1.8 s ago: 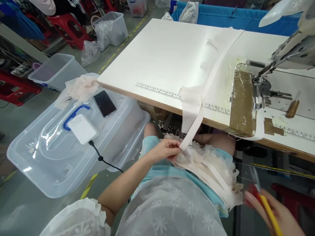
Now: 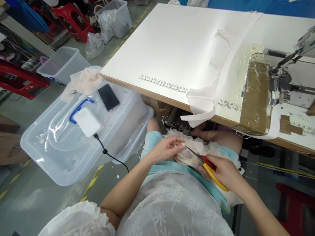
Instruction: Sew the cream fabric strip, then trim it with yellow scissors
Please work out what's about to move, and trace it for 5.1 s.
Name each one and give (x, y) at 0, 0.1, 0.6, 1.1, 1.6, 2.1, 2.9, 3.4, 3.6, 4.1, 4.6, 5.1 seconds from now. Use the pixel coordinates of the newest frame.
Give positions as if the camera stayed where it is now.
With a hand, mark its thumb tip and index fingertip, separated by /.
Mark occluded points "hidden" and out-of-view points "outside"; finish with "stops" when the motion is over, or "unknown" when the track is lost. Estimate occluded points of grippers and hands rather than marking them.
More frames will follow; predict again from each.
yellow and red scissors: (207, 165) (211, 167) (229, 171) (220, 168) (209, 165) (209, 165) (216, 160) (218, 167) (219, 170) (220, 176) (207, 164) (207, 163)
long cream fabric strip: (219, 79) (219, 79) (204, 66) (192, 66) (189, 69) (189, 69) (189, 70) (181, 99) (193, 105) (212, 87) (211, 85) (213, 84)
left hand: (185, 143)/(184, 142) (181, 132)/(180, 126) (160, 131)/(160, 130) (195, 150)/(190, 153) (195, 146)/(190, 153) (194, 146)/(189, 152) (207, 142)/(201, 144) (190, 74)/(190, 77) (187, 104)/(182, 111) (190, 148)/(185, 152) stops
right hand: (198, 166)/(212, 170) (200, 167)/(214, 172) (215, 169)/(220, 173) (207, 167)/(215, 174) (200, 168)/(209, 173) (198, 167)/(213, 171) (202, 159)/(208, 162) unknown

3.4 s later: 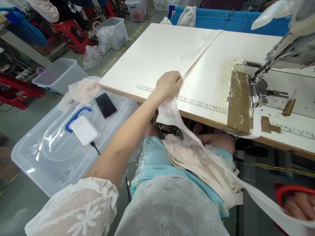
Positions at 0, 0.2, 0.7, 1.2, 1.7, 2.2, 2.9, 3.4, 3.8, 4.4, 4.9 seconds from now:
yellow and red scissors: (212, 168) (213, 170) (215, 177) (202, 165) (203, 165) (200, 164) (232, 177) (212, 172) (204, 165) (202, 163) (200, 163)
long cream fabric strip: (175, 105) (186, 110) (201, 94) (200, 92) (201, 91) (205, 86) (192, 77) (184, 80) (181, 84) stops
left hand: (181, 83)/(181, 85) (179, 110)/(176, 116) (184, 150)/(181, 155) (183, 150)/(180, 155) (184, 150)/(180, 156) (182, 150)/(180, 154) (156, 139)/(156, 139) (190, 154)/(185, 157) (187, 149)/(182, 156) stops

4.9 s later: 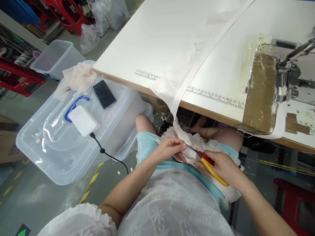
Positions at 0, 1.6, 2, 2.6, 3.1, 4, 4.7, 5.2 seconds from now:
yellow and red scissors: (204, 160) (246, 190) (208, 165) (206, 163) (204, 162) (227, 173) (217, 164) (216, 160)
long cream fabric strip: (191, 69) (211, 77) (212, 84) (214, 81) (215, 80) (221, 71) (194, 60) (191, 63)
left hand: (192, 145)/(186, 151) (188, 148)/(183, 148) (189, 150)/(184, 153) (189, 149)/(183, 154) (190, 150)/(182, 155) (190, 129)/(188, 133) (192, 151)/(189, 148) (199, 148)/(192, 151)
right hand: (196, 161)/(211, 165) (236, 184)/(237, 193) (199, 170)/(210, 172) (197, 164)/(210, 168) (196, 162)/(210, 165) (213, 170)/(218, 175) (197, 161)/(200, 152) (201, 159)/(206, 161)

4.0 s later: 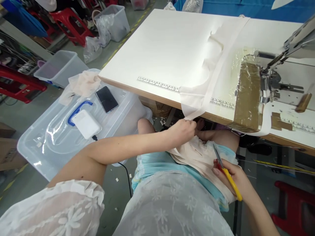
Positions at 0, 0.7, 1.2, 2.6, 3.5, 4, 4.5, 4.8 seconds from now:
yellow and red scissors: (224, 170) (214, 161) (213, 158) (206, 162) (238, 176) (246, 184) (253, 192) (209, 169)
long cream fabric strip: (213, 77) (188, 69) (187, 71) (185, 73) (190, 81) (196, 91) (206, 86) (206, 87)
left hand: (188, 130)/(187, 134) (190, 148)/(188, 147) (197, 146)/(191, 150) (194, 143)/(187, 149) (204, 74)/(208, 67) (199, 63)/(196, 78) (188, 150)/(184, 152) (186, 150)/(182, 155)
right hand: (211, 168)/(217, 173) (196, 159)/(198, 151) (199, 157)/(204, 159) (195, 164)/(210, 168) (219, 168)/(222, 170) unknown

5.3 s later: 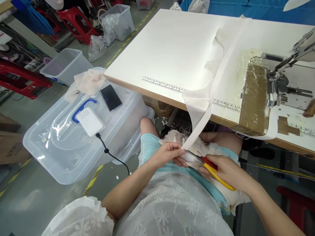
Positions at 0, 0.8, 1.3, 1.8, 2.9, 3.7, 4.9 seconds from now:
yellow and red scissors: (207, 165) (206, 163) (231, 169) (218, 168) (210, 166) (207, 163) hidden
long cream fabric strip: (212, 88) (213, 80) (209, 67) (197, 68) (195, 73) (195, 71) (183, 102)
left hand: (190, 150)/(185, 155) (185, 145)/(183, 143) (167, 128)/(167, 129) (194, 150)/(192, 153) (197, 145)/(191, 152) (198, 145)/(190, 152) (196, 77)/(195, 81)
right hand: (199, 168)/(211, 170) (198, 164)/(212, 168) (216, 167)/(226, 173) (206, 167)/(215, 175) (200, 168)/(212, 174) (198, 165)/(212, 169) unknown

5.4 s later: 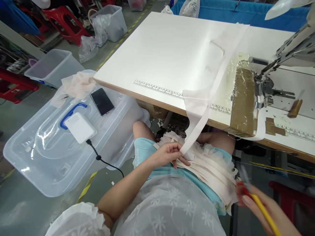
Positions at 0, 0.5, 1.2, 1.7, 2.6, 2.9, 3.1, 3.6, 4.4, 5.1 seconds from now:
yellow and red scissors: (251, 194) (204, 169) (203, 167) (204, 167) (219, 171) (212, 172) (207, 169) (204, 165) (201, 165) (227, 167)
long cream fabric strip: (209, 93) (208, 94) (209, 92) (181, 75) (181, 75) (181, 75) (181, 76) (179, 78) (179, 79) (183, 73)
left hand: (189, 152)/(184, 154) (187, 151)/(182, 157) (187, 153)/(181, 157) (186, 151)/(183, 155) (180, 154)/(184, 154) (187, 153)/(184, 157) (189, 149)/(184, 156) (189, 147)/(183, 154) (191, 150)/(183, 156) (188, 110)/(186, 104)
right hand: (239, 192)/(237, 191) (195, 174)/(208, 176) (195, 169)/(211, 173) (196, 168)/(211, 173) (206, 170)/(214, 175) (201, 173)/(210, 179) (198, 171)/(207, 177) (194, 170)/(207, 173) (194, 167)/(208, 170) (209, 161)/(213, 164)

